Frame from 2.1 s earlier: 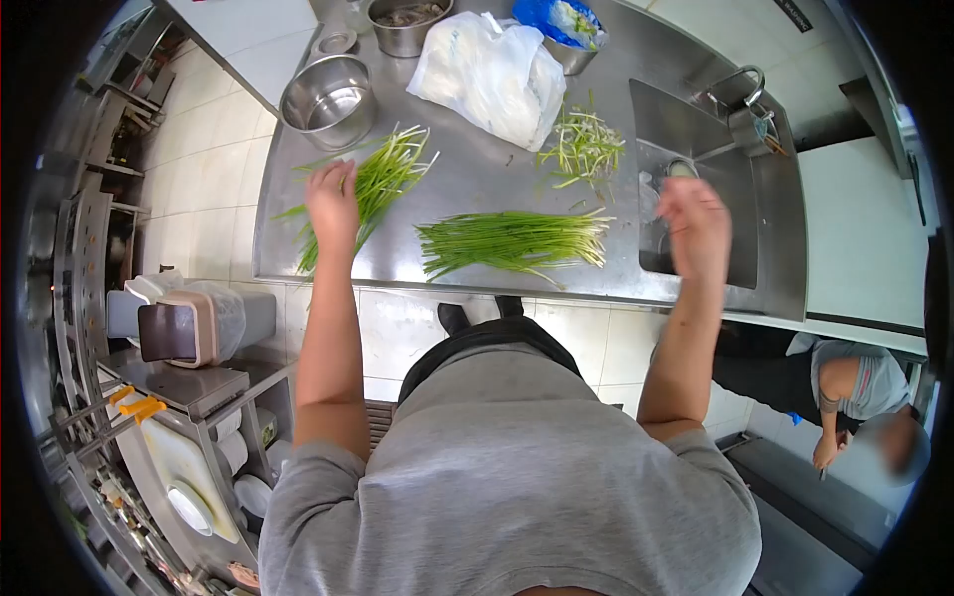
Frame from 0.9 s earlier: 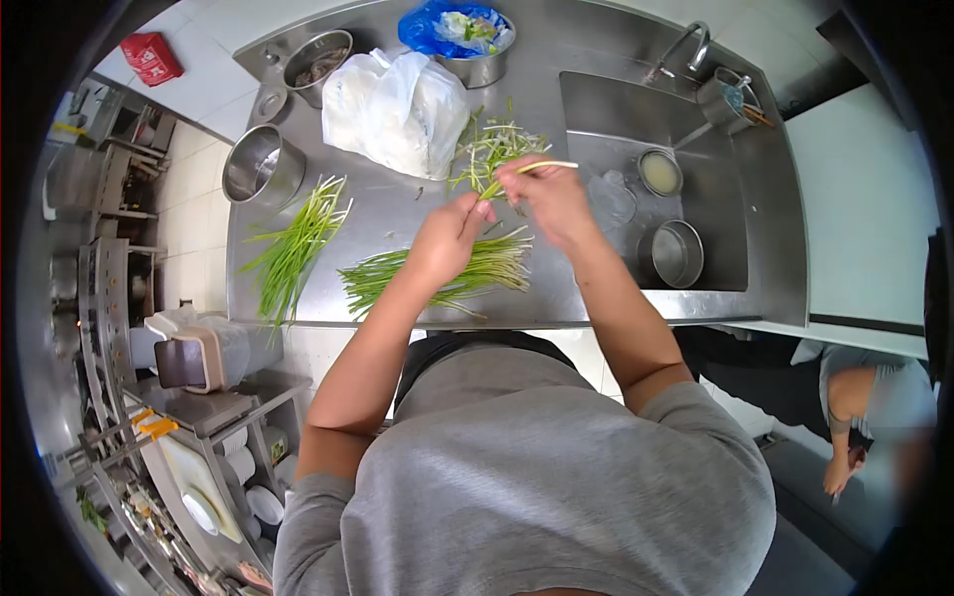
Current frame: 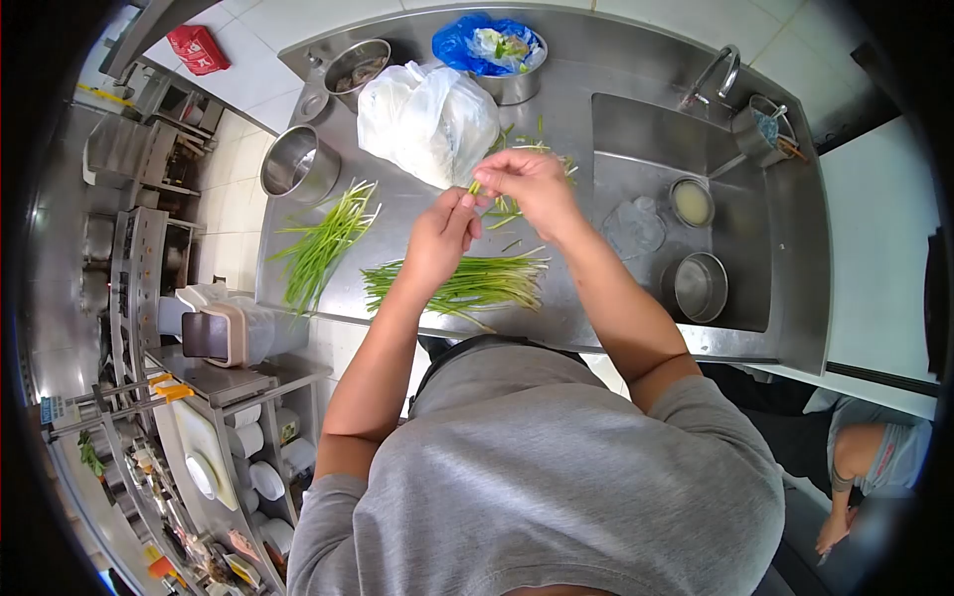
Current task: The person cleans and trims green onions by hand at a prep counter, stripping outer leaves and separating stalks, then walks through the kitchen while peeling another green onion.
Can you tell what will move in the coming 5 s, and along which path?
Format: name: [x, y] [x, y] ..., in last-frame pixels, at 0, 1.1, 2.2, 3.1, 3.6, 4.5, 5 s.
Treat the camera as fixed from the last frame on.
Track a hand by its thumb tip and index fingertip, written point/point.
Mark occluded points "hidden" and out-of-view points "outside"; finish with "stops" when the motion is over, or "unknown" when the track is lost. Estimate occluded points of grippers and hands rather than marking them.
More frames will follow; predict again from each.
green onion stalk: [473, 191] [267, 212] hidden hidden hidden hidden hidden
left hand: [471, 198]/[482, 212] [252, 198]/[263, 185] [344, 221]/[331, 203] unknown
right hand: [484, 168]/[475, 163] [530, 153]/[529, 140] [366, 202]/[357, 199] [343, 208]/[343, 205] [373, 121]/[373, 115] [352, 218]/[351, 215] [395, 132]/[399, 129]

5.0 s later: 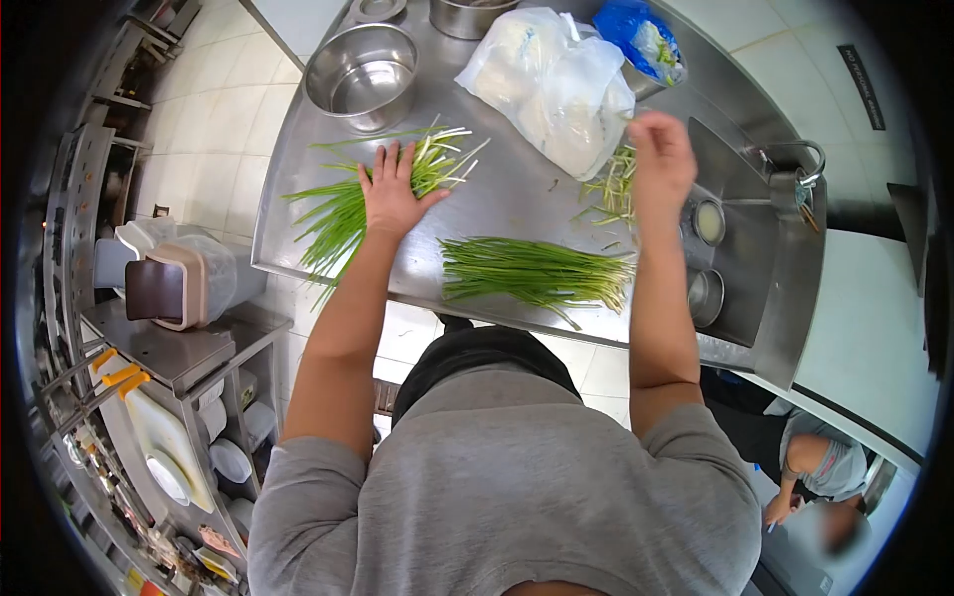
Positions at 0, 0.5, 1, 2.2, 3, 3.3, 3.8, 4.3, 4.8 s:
green onion stalk: hidden hidden hidden [593, 259] [654, 244] [658, 232] [666, 229] [662, 239] [658, 236]
right hand: [633, 123]/[637, 122] [470, 167]/[463, 161] [437, 160]/[438, 165] [629, 268]/[626, 261] [719, 212]/[714, 212] [673, 220]/[664, 221] [685, 211]/[678, 218] [693, 187]/[688, 187] [669, 234]/[666, 222]

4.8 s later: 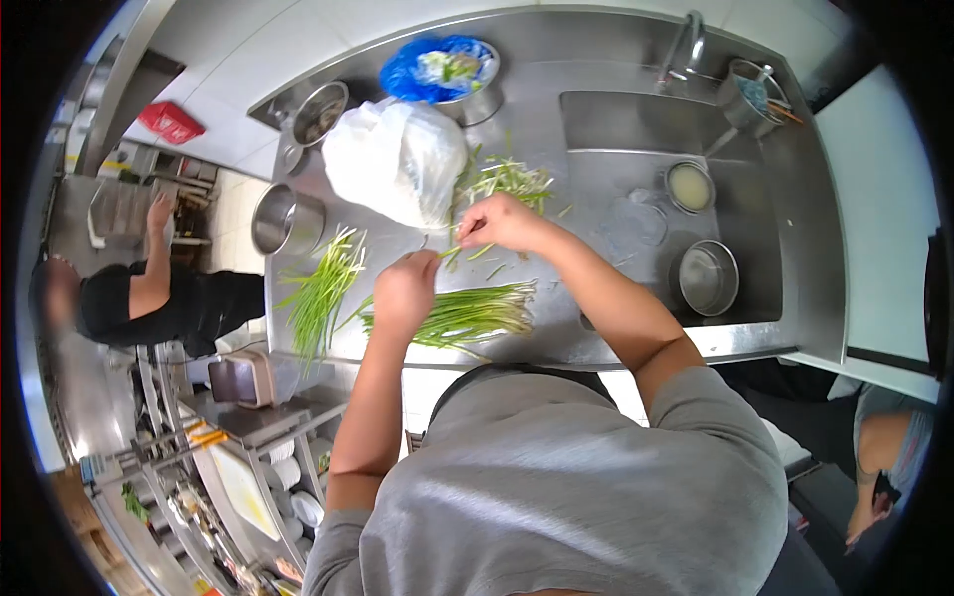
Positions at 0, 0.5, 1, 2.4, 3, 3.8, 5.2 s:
green onion stalk: [446, 256] [427, 248] [439, 243] [405, 238] [311, 259] [393, 241] [349, 263]
left hand: [436, 262]/[433, 262] [421, 258]/[419, 261] [440, 253]/[445, 253] [360, 207]/[384, 194] [244, 251]/[265, 242] [363, 227]/[367, 217] [327, 251]/[332, 245]
right hand: [466, 247]/[462, 237] [496, 225]/[485, 205] [511, 189]/[507, 176] [446, 222]/[442, 206] [478, 229]/[474, 225] [463, 261]/[461, 258] [438, 228]/[437, 227]

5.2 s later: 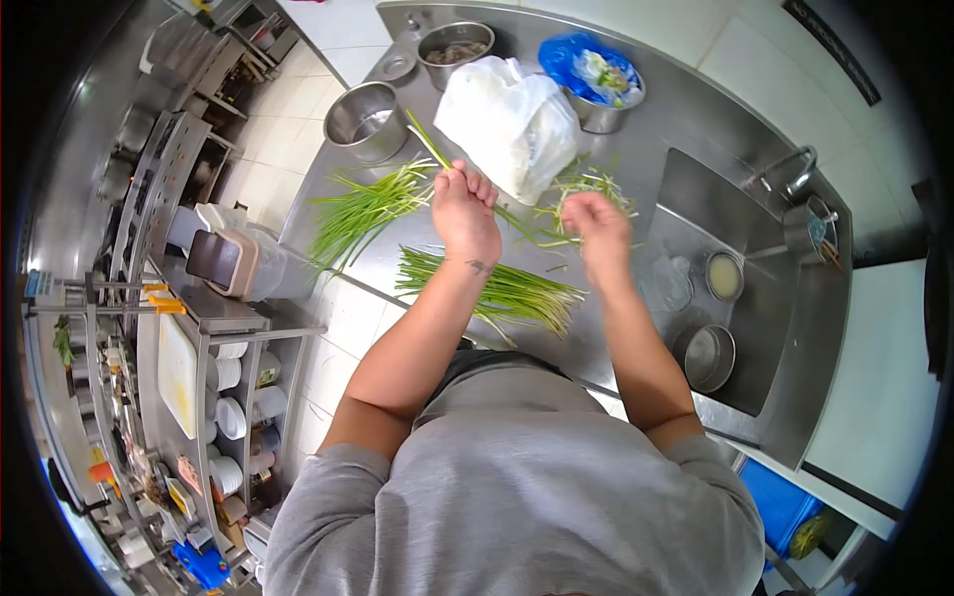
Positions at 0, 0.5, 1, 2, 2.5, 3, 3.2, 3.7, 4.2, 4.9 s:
green onion stalk: hidden hidden hidden [516, 256] [597, 208] [629, 194] [660, 189] [651, 186] [622, 204] [562, 189]
left hand: [454, 164]/[463, 162] [393, 210]/[378, 161] [397, 205]/[389, 161] [512, 265]/[516, 264] [540, 235]/[542, 231] [625, 209]/[626, 204] [597, 228]/[591, 230] [646, 201]/[646, 190] [617, 210]/[615, 199] [557, 194]/[554, 196]
right hand: [568, 203]/[566, 202] [581, 212]/[586, 201] [569, 288]/[576, 272] [539, 257]/[547, 245] [667, 181]/[660, 176] [646, 183]/[642, 177] [736, 161]/[728, 154] [690, 169]/[683, 149] [646, 205]/[645, 199] [675, 182]/[676, 176]

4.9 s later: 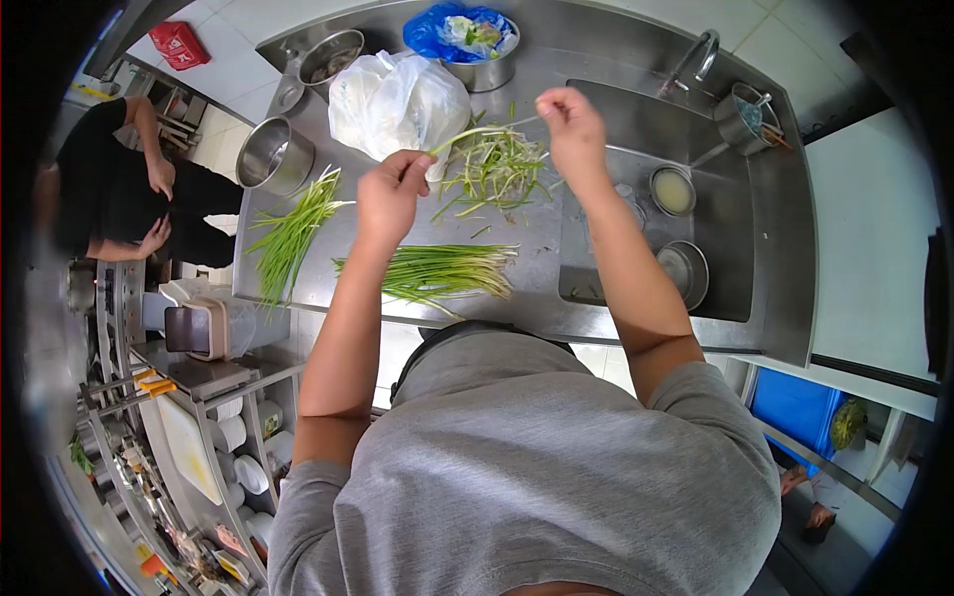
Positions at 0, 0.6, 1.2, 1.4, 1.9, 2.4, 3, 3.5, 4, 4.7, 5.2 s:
green onion stalk: [432, 153] [457, 164] [445, 176] [444, 186] [485, 163] [451, 141] [494, 125] [511, 140] [522, 142] [532, 149] [530, 125]
left hand: [426, 161]/[429, 163] [449, 173]/[452, 185] [436, 182]/[444, 195] [435, 188]/[442, 201] [410, 163]/[417, 163] [448, 118]/[448, 122] [429, 126]/[429, 137] [494, 128]/[501, 135] [386, 87]/[397, 85] [489, 126]/[481, 118] [502, 135]/[502, 135]
right hand: [547, 104]/[548, 99] [474, 143]/[470, 142] [458, 173]/[452, 168] [515, 116]/[508, 114] [502, 116]/[497, 110] [458, 140]/[454, 131] [491, 124]/[482, 126] [513, 142]/[509, 144] [531, 151]/[529, 156] [512, 154]/[514, 152] [525, 130]/[515, 142]

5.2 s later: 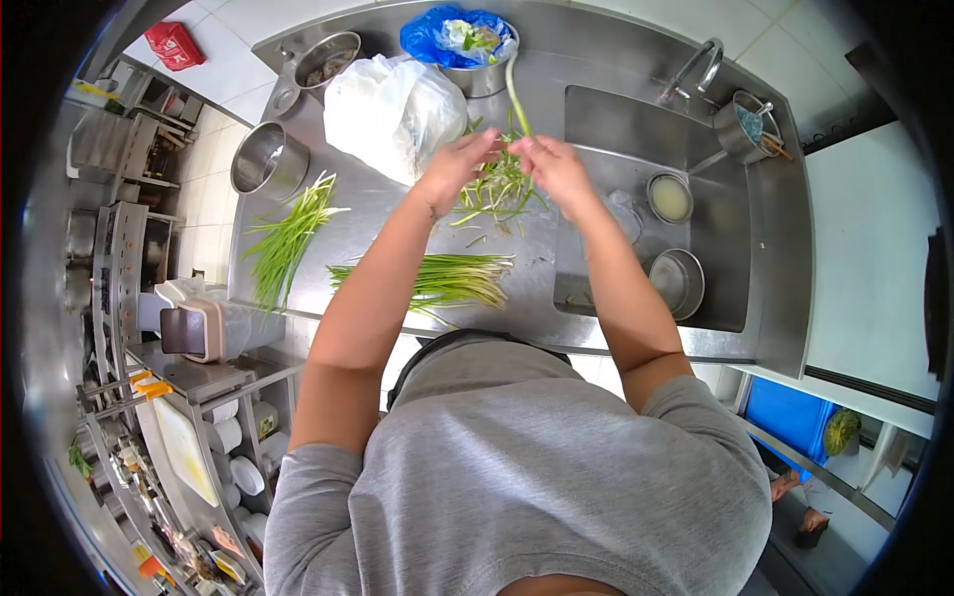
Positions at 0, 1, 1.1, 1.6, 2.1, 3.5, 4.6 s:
green onion stalk: [528, 137] [277, 183] [249, 194] hidden hidden hidden hidden
green onion stalk: hidden hidden hidden hidden [411, 261] [428, 230] [434, 239]
left hand: [498, 147]/[499, 146] [274, 172]/[285, 168] [257, 188]/[262, 183] [404, 273]/[408, 231] [383, 273]/[389, 253] [435, 230]/[432, 236] [435, 243]/[431, 255]
right hand: [522, 143]/[511, 154] [574, 144]/[573, 138] [557, 145]/[558, 141] [414, 225]/[416, 218] [455, 279]/[452, 270] [433, 215]/[432, 198] [536, 134]/[540, 120]

